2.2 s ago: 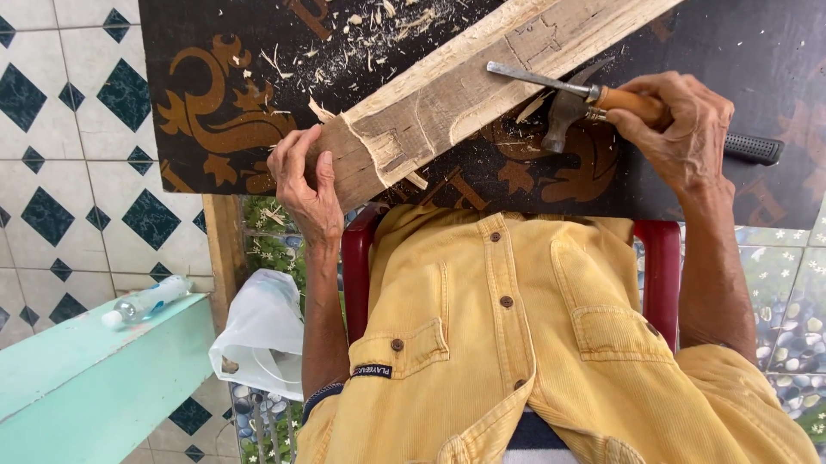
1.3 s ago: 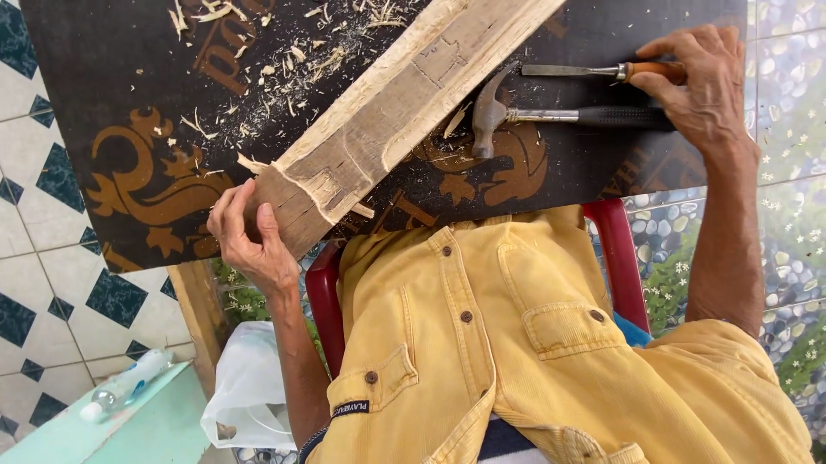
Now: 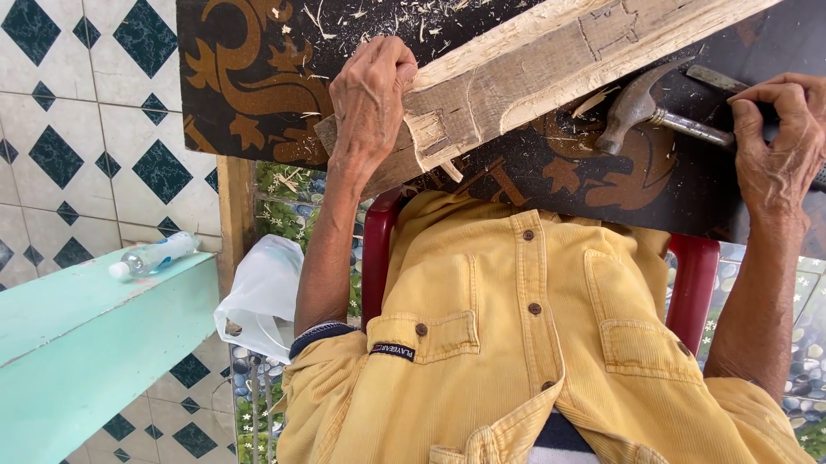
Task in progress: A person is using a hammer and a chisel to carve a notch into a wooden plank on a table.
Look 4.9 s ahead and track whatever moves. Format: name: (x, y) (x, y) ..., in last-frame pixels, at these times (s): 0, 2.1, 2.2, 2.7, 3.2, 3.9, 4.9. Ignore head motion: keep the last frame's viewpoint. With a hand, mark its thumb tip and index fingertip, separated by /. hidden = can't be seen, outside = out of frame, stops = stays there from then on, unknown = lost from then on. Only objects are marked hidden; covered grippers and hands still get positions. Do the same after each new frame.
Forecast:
chisel with orange wooden handle: (764, 98) hidden (796, 103) (788, 104) (811, 96) (567, 89) (515, 52)
long carved wooden plank: (536, 75) (535, 75) (535, 75) (534, 75) (533, 73) (538, 64) (506, 61)
left hand: (398, 55)/(404, 74) (393, 49)/(395, 46) (427, 66)/(416, 58) (413, 57)/(412, 75) (410, 51)/(401, 65) (396, 51)/(392, 62) (350, 95)/(355, 95)

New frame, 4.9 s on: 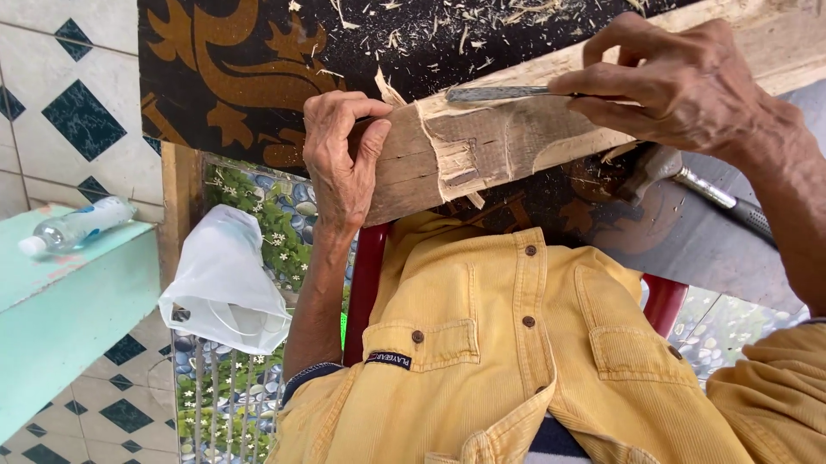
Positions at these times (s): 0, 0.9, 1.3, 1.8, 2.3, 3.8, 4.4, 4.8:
chisel with orange wooden handle: (561, 90) (549, 106) (530, 105) (560, 113) (512, 105) (519, 119) (569, 108) (638, 170)
left hand: (383, 120)/(383, 114) (385, 117)/(384, 114) (384, 116)/(384, 113) (385, 118)/(384, 115) (380, 116)/(382, 112) (381, 116)/(382, 112) (394, 110)/(391, 108) (415, 85)/(413, 77)
right hand: (578, 95)/(559, 80) (564, 119)/(550, 101) (543, 118)/(526, 95) (584, 123)/(572, 112) (529, 109)/(513, 98) (534, 126)/(522, 108) (572, 120)/(564, 89) (642, 185)/(654, 165)

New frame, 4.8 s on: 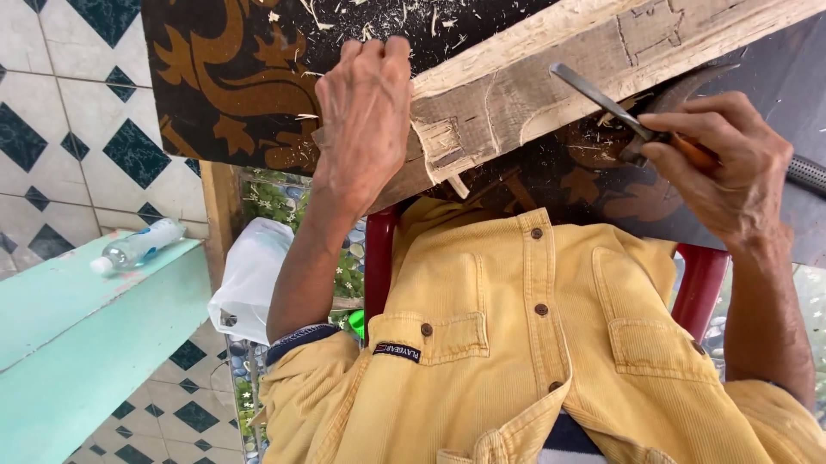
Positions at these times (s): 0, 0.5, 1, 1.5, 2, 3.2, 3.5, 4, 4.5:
chisel with orange wooden handle: (639, 126) (747, 136) (751, 142) (747, 143) (744, 143) (503, 73) (492, 89) (526, 96) (555, 120)
long carved wooden plank: (555, 77) (553, 73) (552, 69) (555, 69) (558, 71) (531, 84) (529, 88) (543, 88) (552, 73)
left hand: (396, 73)/(393, 66) (387, 60)/(394, 82) (398, 72)/(391, 74) (392, 69)/(400, 70) (409, 52)/(410, 49) (340, 104)/(353, 98) (336, 105)/(337, 83) (339, 100)/(347, 87) (402, 71)/(395, 74)
right hand: (645, 143)/(656, 119) (747, 152)/(758, 131) (749, 154)/(758, 133) (742, 150)/(754, 130) (739, 152)/(752, 129) (525, 84)/(499, 59) (517, 99)/(514, 84) (545, 105)/(531, 81) (556, 136)/(551, 110)

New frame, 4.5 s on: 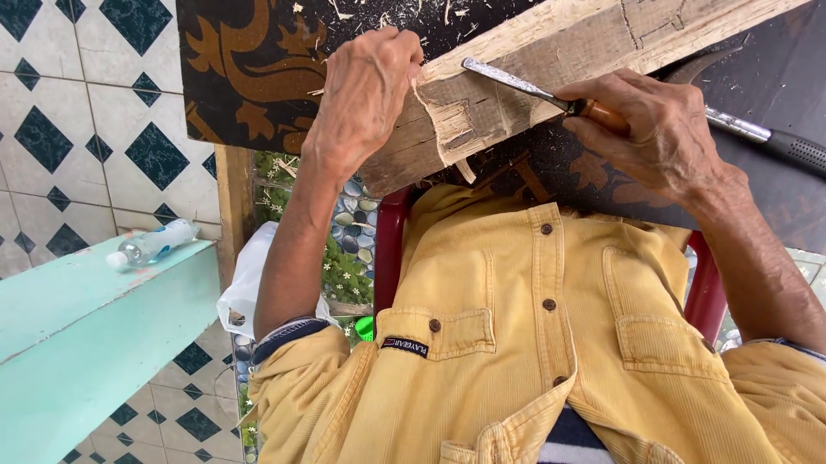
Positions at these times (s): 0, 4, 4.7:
chisel with orange wooden handle: (565, 104) (504, 13) (539, 11)
claw hammer with black grip: hidden (724, 120) (770, 90)
left hand: (420, 65)/(413, 67) (565, 9)/(534, 3) (579, 13)/outside
right hand: (566, 120)/(562, 95) (727, 130)/(751, 116) (778, 98)/(755, 88)

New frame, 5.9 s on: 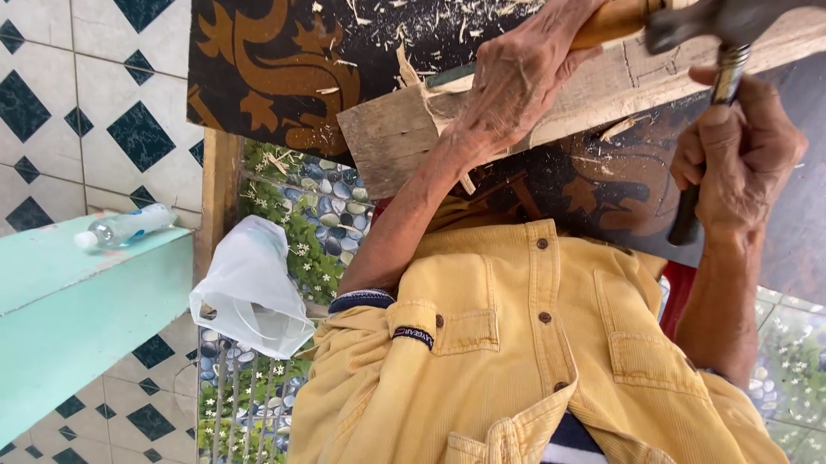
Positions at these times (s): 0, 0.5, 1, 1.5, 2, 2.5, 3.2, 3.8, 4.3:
chisel with orange wooden handle: (555, 39) (558, 45) (547, 38) (553, 41) (544, 48) (546, 51) (418, 20) (374, 69) (383, 82)
claw hammer with black grip: (720, 110) (748, 111) (775, 108) (700, 110) (775, 90) (777, 98) (726, 179) (703, 200) (702, 199)
left hand: (594, 50)/outside (600, 52)/(601, 2) (590, 53)/outside (594, 53)/(596, 4) (586, 55)/(583, 16) (587, 54)/(587, 20) (474, 24)/outside (425, 84)/(409, 65) (414, 92)/(408, 70)
right hand: (718, 106)/(699, 80) (747, 118)/(729, 87) (776, 107)/(762, 66) (693, 112)/(680, 80) (769, 83)/(755, 62) (774, 92)/(759, 62) (701, 182)/(725, 169) (687, 207)/(696, 188) (687, 206)/(702, 184)

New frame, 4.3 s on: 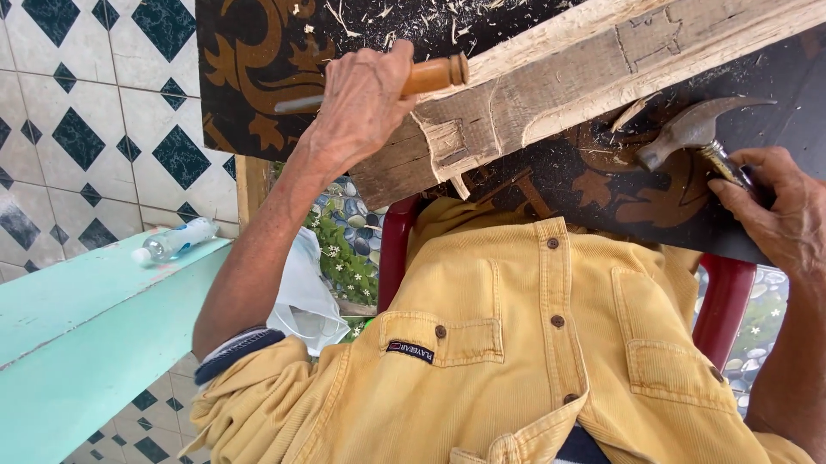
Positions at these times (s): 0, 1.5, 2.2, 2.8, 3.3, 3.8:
chisel with orange wooden handle: (374, 88) (389, 61) (383, 69) (383, 82) (386, 90) (380, 67)
left hand: (407, 94)/(398, 74) (391, 75)/(407, 44) (420, 81)/(416, 55) (425, 90)/(428, 50) (424, 100)/(414, 80) (396, 70)/(399, 53)

